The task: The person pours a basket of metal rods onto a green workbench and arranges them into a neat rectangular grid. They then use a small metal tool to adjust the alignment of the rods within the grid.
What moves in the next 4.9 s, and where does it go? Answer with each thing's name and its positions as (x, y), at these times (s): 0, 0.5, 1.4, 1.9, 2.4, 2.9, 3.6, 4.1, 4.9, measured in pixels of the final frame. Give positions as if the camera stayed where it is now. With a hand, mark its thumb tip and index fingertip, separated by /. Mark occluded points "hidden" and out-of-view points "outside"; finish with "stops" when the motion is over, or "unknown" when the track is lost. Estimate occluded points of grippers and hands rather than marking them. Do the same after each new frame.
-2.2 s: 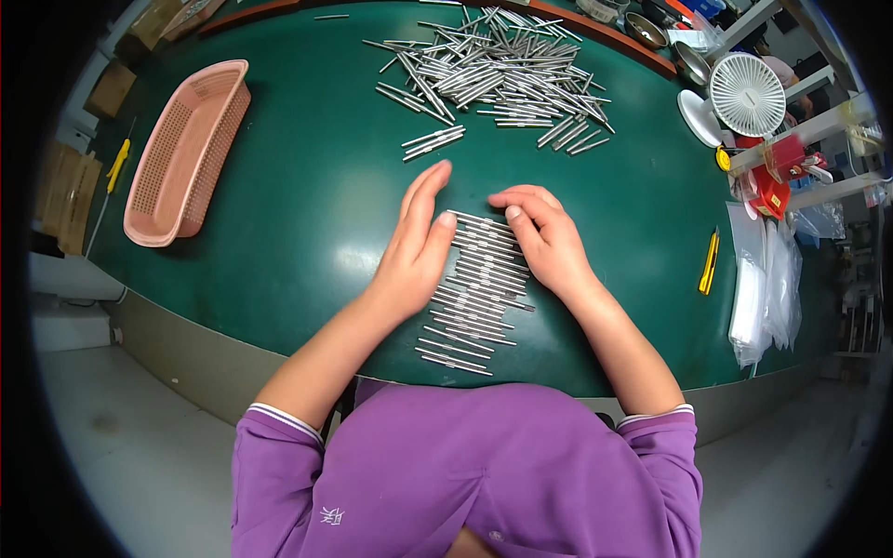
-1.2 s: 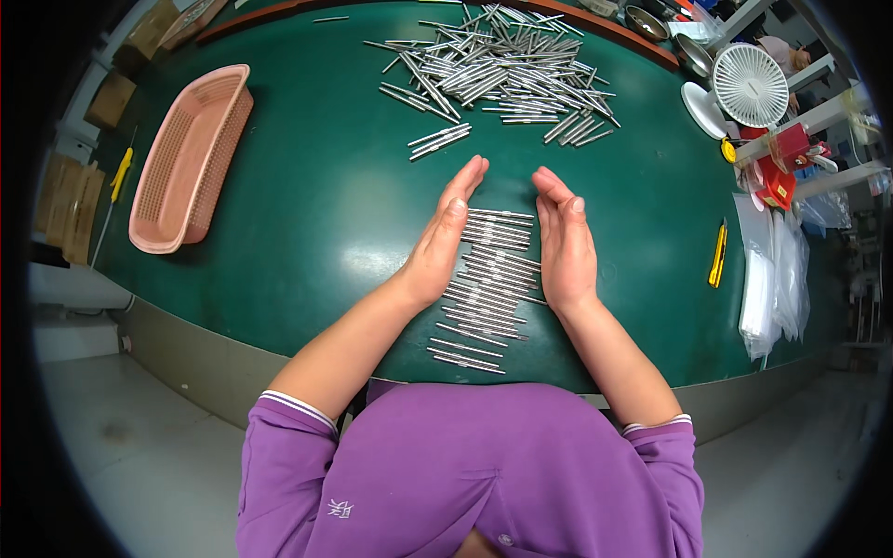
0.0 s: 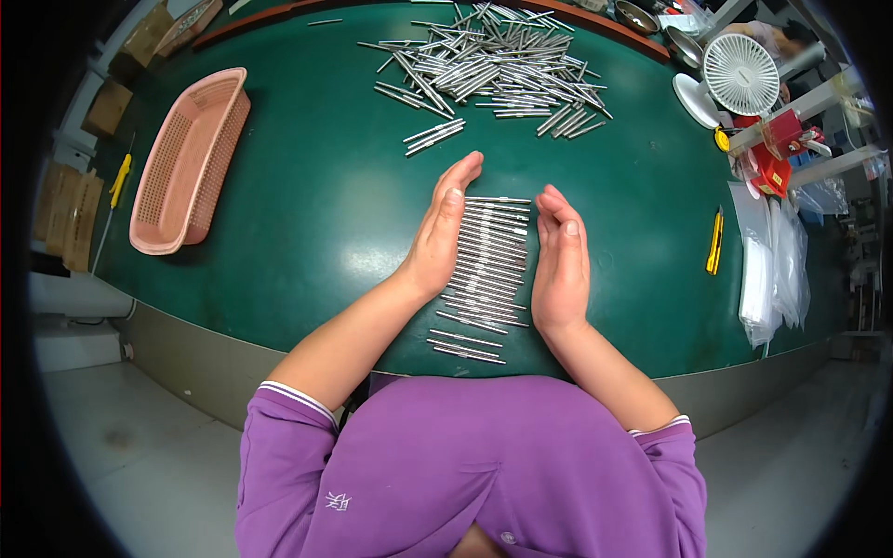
bunch of aligned metal rods: (486, 271) (483, 270) (478, 274) (484, 268) (483, 261) (482, 264) (477, 259) (474, 231) (474, 239)
left hand: (451, 188)/(473, 156) (450, 192)/(469, 161) (486, 215)/(498, 201) (481, 240)/(484, 192) (481, 213)/(476, 173) (471, 213)/(471, 178) (486, 251)/(487, 193) (486, 197)/(485, 143) (481, 213)/(488, 157)
right hand: (568, 222)/(538, 197) (575, 250)/(547, 220) (479, 335)/(479, 294) (522, 248)/(525, 200) (542, 183)/(513, 150) (553, 251)/(525, 213) (627, 317)/(642, 287) (616, 335)/(632, 314) (614, 337)/(626, 319)

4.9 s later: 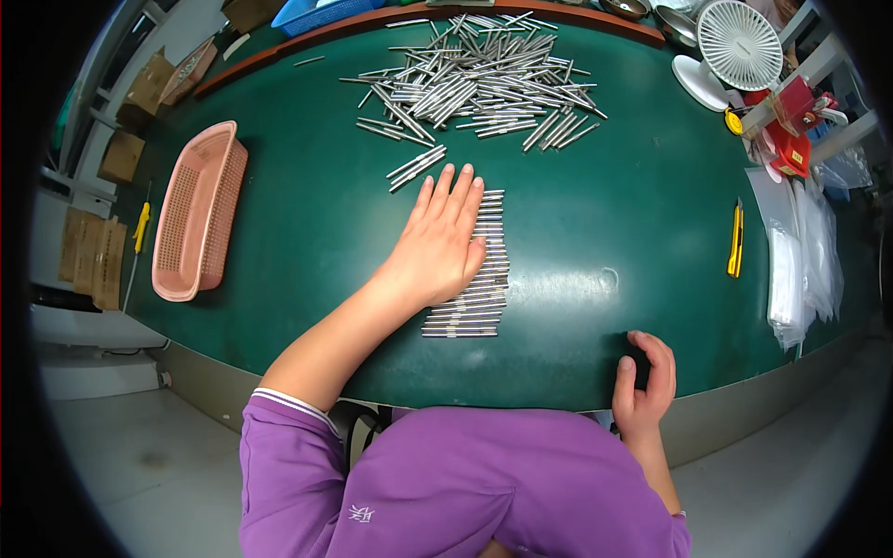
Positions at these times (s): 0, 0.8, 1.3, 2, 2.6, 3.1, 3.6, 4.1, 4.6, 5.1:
bunch of aligned metal rods: (470, 266) (475, 296) (473, 277) (472, 262) (474, 282) (472, 289) (485, 309) (484, 310) (480, 310) (464, 292)
left hand: (475, 239)/(476, 180) (481, 305)/(483, 238) (481, 263)/(477, 199) (479, 234)/(476, 173) (470, 255)/(482, 206) (456, 252)/(458, 218) (448, 301)/(433, 263) (425, 321)/(431, 278) (412, 315)/(419, 258) (379, 284)/(393, 235)
right hand: (625, 357)/(636, 338) (625, 356)/(632, 337) (624, 356)/(629, 341) (625, 356)/(628, 344) (565, 373)/(560, 350) (501, 362)/(474, 337) (559, 355)/(527, 341) (565, 359)/(542, 346) (544, 364)/(519, 330) (495, 356)/(466, 299)

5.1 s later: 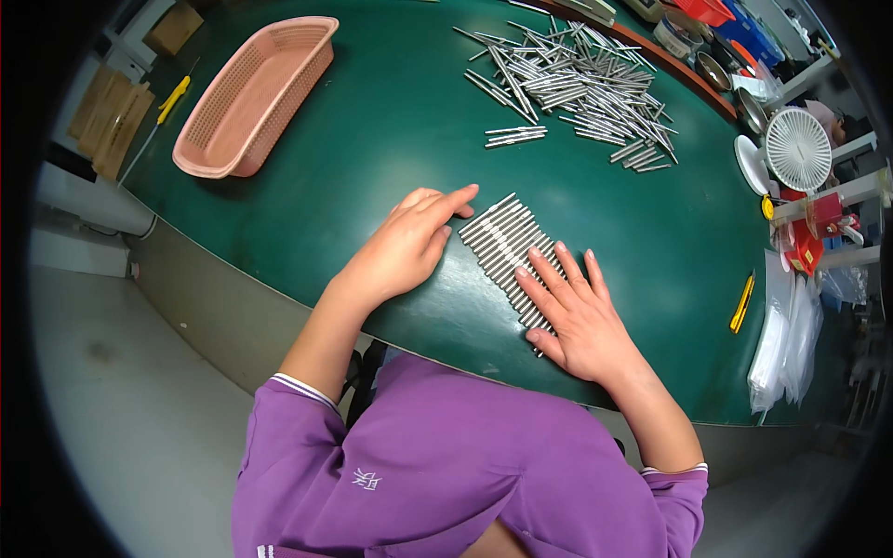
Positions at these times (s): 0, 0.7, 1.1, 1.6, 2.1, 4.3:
bunch of aligned metal rods: (519, 265) (495, 238) (502, 251) (521, 267) (528, 273) (496, 245)
left hand: (442, 230)/(478, 187) (417, 198)/(449, 151) (417, 197)/(449, 153) (435, 220)/(483, 184) (445, 231)/(491, 201) (424, 206)/(448, 170)
right hand: (527, 335)/(521, 272) (475, 230)/(462, 175) (494, 254)/(478, 200) (531, 297)/(509, 242) (542, 314)/(522, 257) (479, 243)/(462, 191)

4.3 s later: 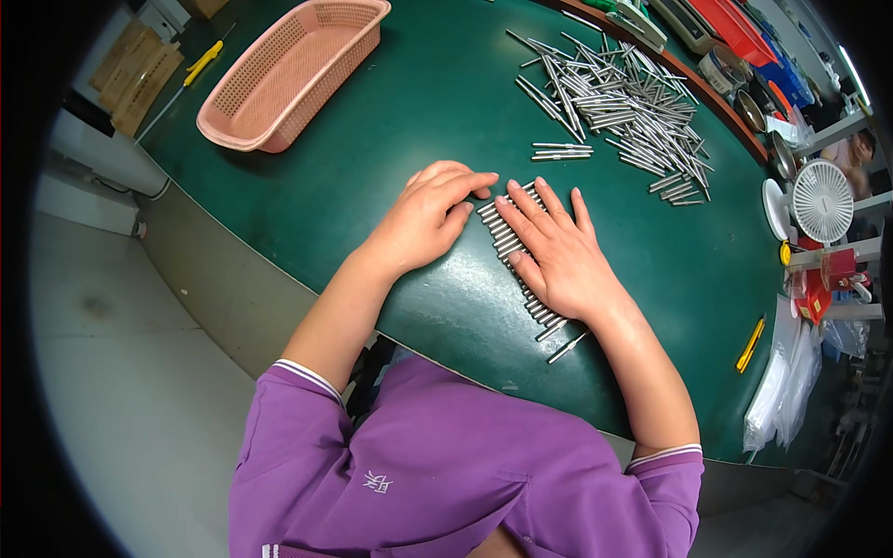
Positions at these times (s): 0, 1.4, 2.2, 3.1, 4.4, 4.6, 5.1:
left hand: (461, 210)/(492, 178) (496, 218)/(505, 192) (512, 333)/(571, 219) (506, 271)/(528, 181) (491, 237)/(518, 171) (482, 231)/(509, 206) (476, 256)/(505, 221)
right hand: (512, 256)/(503, 201) (573, 364)/(582, 338) (597, 279)/(593, 230) (608, 253)/(591, 202) (582, 203)/(552, 169) (562, 276)/(562, 223) (504, 371)/(520, 288)

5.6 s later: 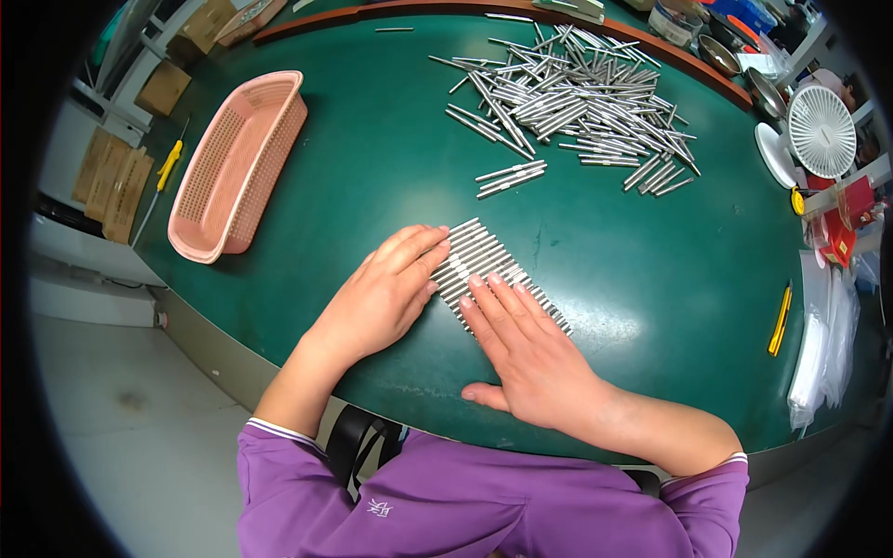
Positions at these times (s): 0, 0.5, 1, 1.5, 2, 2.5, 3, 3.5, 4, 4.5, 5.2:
bunch of aligned metal rods: (494, 290) (490, 288) (499, 305) (508, 312) (509, 304) (496, 303) (488, 288) (488, 287) (501, 311) (526, 338) (547, 367)
left hand: (426, 290)/(448, 245) (445, 317)/(470, 255) (470, 358)/(493, 293) (445, 283)/(446, 218) (459, 308)/(466, 247) (432, 238)/(452, 202) (388, 213)/(401, 176) (371, 199)/(378, 170) (427, 230)/(440, 213) (475, 292)/(491, 271) (513, 357)/(507, 304)
right hand: (465, 391)/(470, 301) (457, 396)/(468, 306) (485, 429)/(493, 348) (507, 460)/(511, 386) (491, 440)/(498, 362) (503, 326)/(488, 263) (464, 262)/(451, 206) (468, 264)/(454, 208) (504, 321)/(481, 264) (542, 373)/(514, 322) (589, 423)/(565, 380)

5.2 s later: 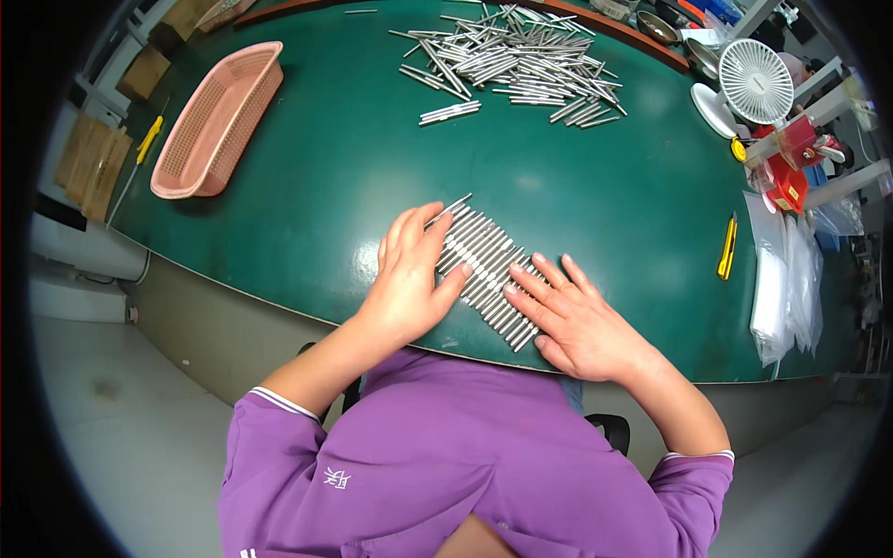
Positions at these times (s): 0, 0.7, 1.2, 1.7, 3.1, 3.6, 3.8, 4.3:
bunch of aligned metal rods: (490, 275) (495, 258) (491, 237) (530, 240) (594, 267) (605, 267) (613, 266) (619, 262)
small white drawer: hidden hidden hidden hidden (718, 372) (739, 404) stops
left hand: (457, 268)/(449, 216) (492, 281)/(484, 191) (481, 278)/(491, 171) (500, 270)/(535, 206) (599, 273)/(629, 242) (617, 267)/(636, 233) (631, 266)/(644, 229) (641, 256)/(648, 217)
right hand: (538, 337)/(508, 287) (505, 321)/(497, 256) (498, 265)/(505, 187) (531, 277)/(560, 193) (729, 371)/(724, 356) (728, 428)/(731, 422) (722, 424)/(717, 413) (713, 403)/(710, 394)

